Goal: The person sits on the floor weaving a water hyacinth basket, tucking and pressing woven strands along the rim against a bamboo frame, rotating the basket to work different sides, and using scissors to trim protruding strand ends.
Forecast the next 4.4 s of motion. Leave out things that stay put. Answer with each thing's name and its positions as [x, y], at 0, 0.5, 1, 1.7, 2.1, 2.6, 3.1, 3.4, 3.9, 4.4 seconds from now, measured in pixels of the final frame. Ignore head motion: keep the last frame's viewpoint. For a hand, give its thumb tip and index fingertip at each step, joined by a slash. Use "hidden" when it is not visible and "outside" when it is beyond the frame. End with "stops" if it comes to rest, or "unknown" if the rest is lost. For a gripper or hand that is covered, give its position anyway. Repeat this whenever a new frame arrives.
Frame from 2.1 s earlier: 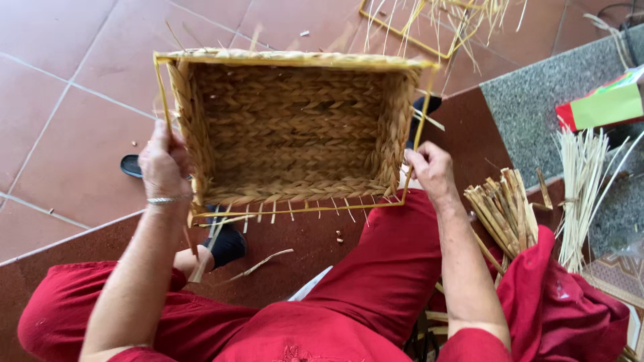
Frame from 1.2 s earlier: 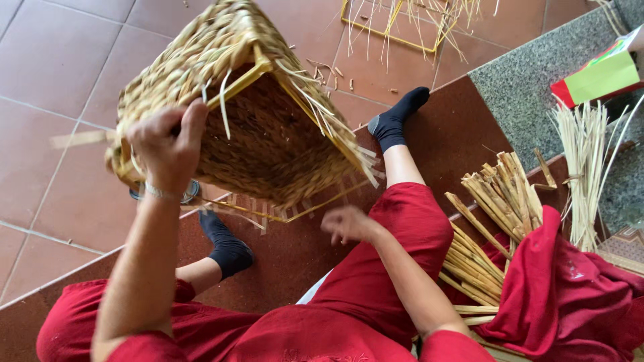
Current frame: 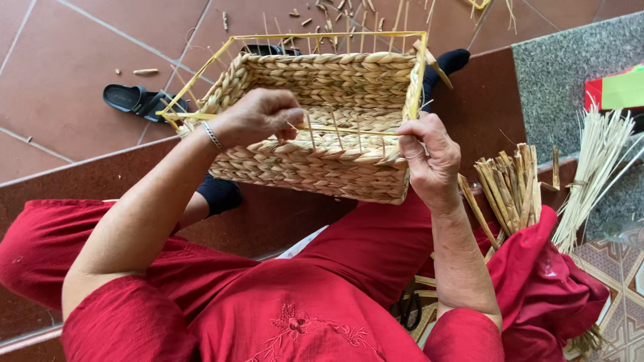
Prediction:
woven water hyacinth basket with yellow frame: [312, 121] [308, 114] [324, 110] [317, 95] [321, 86] [339, 99] [357, 99] [349, 102] [338, 88] [338, 84]
left hand: [300, 116]/[300, 123] [310, 139]/[310, 145] [324, 131]/[327, 130] [276, 103]/[283, 101] [285, 101]/[280, 106] [327, 129]/[330, 136] [346, 106]/[344, 111] [273, 77]/[276, 87] [255, 103]/[260, 97] [209, 96]/[213, 90]
right hand: [399, 135]/[401, 134] [403, 139]/[404, 138] [422, 134]/[422, 132] [431, 111]/[431, 107] [442, 97]/[444, 93] [471, 94]/[477, 87] [481, 88]/[486, 82] [484, 81]/[488, 75] [482, 76]/[485, 69] [480, 70]/[484, 67]

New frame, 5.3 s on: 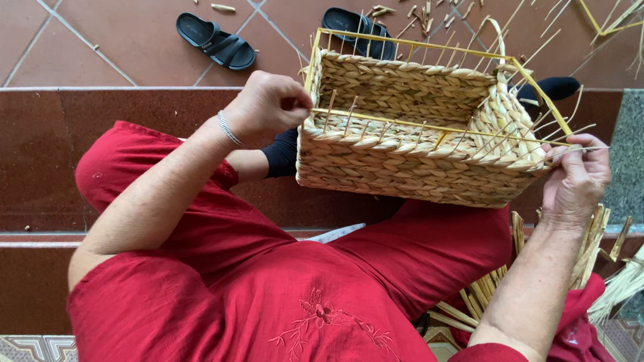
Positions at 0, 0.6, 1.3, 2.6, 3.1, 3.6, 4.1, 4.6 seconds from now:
woven water hyacinth basket with yellow frame: [413, 123] [420, 127] [427, 132] [429, 129] [427, 134] [420, 215] [431, 216] [427, 204]
left hand: [308, 112]/[310, 107] [311, 112]/[313, 104] [313, 124]/[304, 127] [315, 124]/[314, 119] [344, 157]/[371, 138] [533, 224]/[551, 184] outside [488, 192]/[470, 193]
right hand: [568, 146]/[573, 144] [569, 153]/[578, 144] [570, 147]/[592, 134] [452, 132]/[449, 144] [493, 132]/[490, 143] [548, 243]/[550, 242] stops

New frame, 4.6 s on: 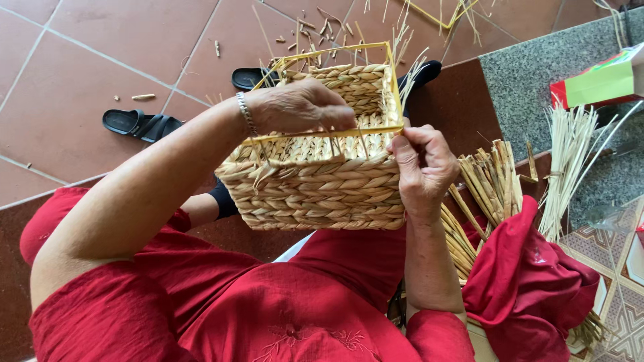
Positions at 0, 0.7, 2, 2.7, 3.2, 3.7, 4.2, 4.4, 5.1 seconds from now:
woven water hyacinth basket with yellow frame: [317, 146] [333, 145] [331, 139] [335, 134] [335, 141] [337, 138] [343, 132] [339, 133] [330, 128]
left hand: [349, 119]/[349, 132] [372, 141]/[365, 137] [323, 99]/[329, 68] [292, 133]/[292, 130] [286, 107]/[294, 97] [311, 152]/[311, 151] [305, 153]/[309, 139] [255, 88]/[258, 76] [256, 115]/[257, 122]
right hand: [396, 137]/[399, 137] [394, 141]/[398, 134] [419, 122]/[422, 123] [429, 120]/[433, 121] [428, 125]/[431, 125] [426, 132]/[432, 136] [425, 138]/[430, 136] [419, 140]/[423, 139] [403, 145]/[406, 135]

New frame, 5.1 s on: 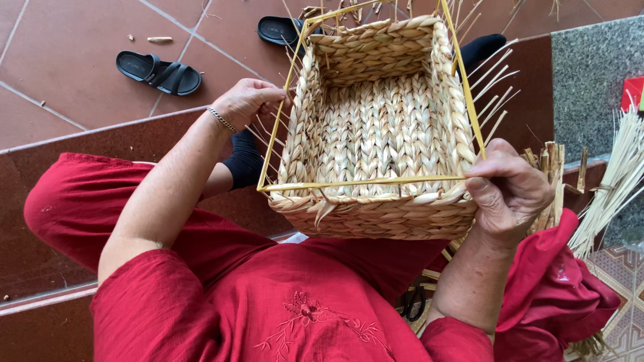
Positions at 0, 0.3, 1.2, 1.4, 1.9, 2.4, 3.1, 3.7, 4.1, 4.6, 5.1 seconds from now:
woven water hyacinth basket with yellow frame: [374, 131] [371, 128] [373, 119] [368, 111] [293, 39] [291, 21] [321, 57] [305, 42] [298, 32] [290, 29] [320, 51]
left hand: [286, 94]/[287, 102] [275, 104]/[273, 109] [295, 76]/[296, 79] [278, 53]/[279, 60] [269, 34]/[264, 29] [324, 131]/[323, 125] [278, 178]/[280, 176] [268, 148]/[261, 124] [270, 162]/[265, 158] [247, 149]/[245, 139] [246, 164]/[258, 147]
right hand: [468, 181]/[475, 168] [455, 184]/[463, 173] [465, 186]/[469, 170] [490, 132]/[501, 140] [439, 98]/[446, 87] [396, 81]/[386, 71] [353, 142]/[362, 137] [307, 137]/[319, 134] [289, 130]/[302, 130] [282, 130]/[295, 130] [285, 147]/[292, 143]

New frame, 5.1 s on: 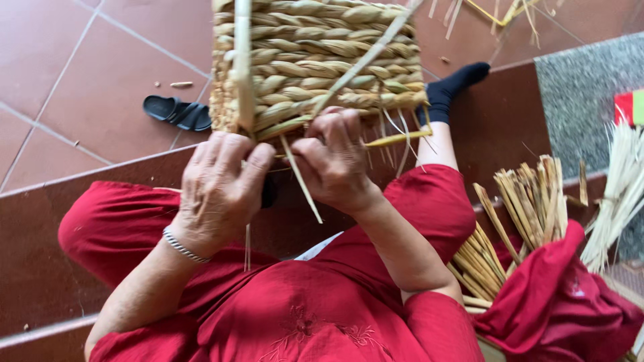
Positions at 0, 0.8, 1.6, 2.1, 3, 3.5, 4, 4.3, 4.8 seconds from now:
woven water hyacinth basket with yellow frame: [317, 70] [316, 94] [312, 90] [310, 92] [373, 141] [388, 213] [319, 144] [382, 197] [391, 185]
black scissors: [420, 318] [420, 318] [420, 318] [420, 318] [420, 318] [420, 318] [419, 322] [427, 321] [471, 320]
left hand: [259, 163]/[268, 147] [264, 169]/[261, 170] [265, 170]/[262, 171] [269, 166]/[260, 170] [264, 135]/[262, 135] unknown
right hand: [291, 150]/[297, 145] [414, 152]/[421, 142] [406, 140]/[408, 135] [425, 137]/[413, 123] [393, 257]/[407, 237] [366, 303]/[387, 289] [411, 344]/[420, 342] [420, 341]/[436, 337] [452, 343]/[480, 311]

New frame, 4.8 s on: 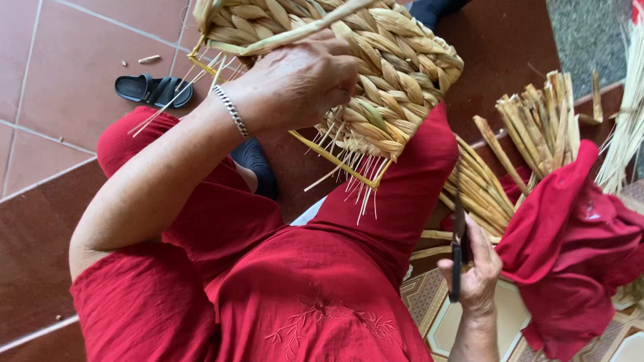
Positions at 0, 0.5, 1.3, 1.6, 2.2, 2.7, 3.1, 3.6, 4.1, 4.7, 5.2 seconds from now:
woven water hyacinth basket with yellow frame: [337, 75] [345, 63] [342, 54] [336, 59] [338, 65] [335, 65] [336, 59] [338, 45] [332, 39] [326, 46] [321, 30]
black scissors: [459, 233] [415, 168] [411, 149] [446, 145] [455, 165] [439, 168] [413, 154] [438, 148] [448, 137] [458, 162] [492, 162]
left hand: [346, 93]/[346, 89] [340, 87]/[352, 76] [356, 81]/[352, 74] [327, 45]/[332, 26] [336, 126]/[331, 115] [336, 107]/[339, 95] [332, 119]/[346, 104] outside [176, 69]/outside [237, 57]/outside [253, 127]/[298, 85]
right hand: [438, 259]/[469, 223] [407, 209]/[436, 150] [407, 187]/[426, 129] [426, 188]/[461, 127] [438, 211]/[475, 156] [431, 207]/[463, 155] [418, 185]/[434, 143] [430, 192]/[459, 139] [432, 186]/[466, 133] [436, 196]/[473, 153] [457, 193]/[510, 152]

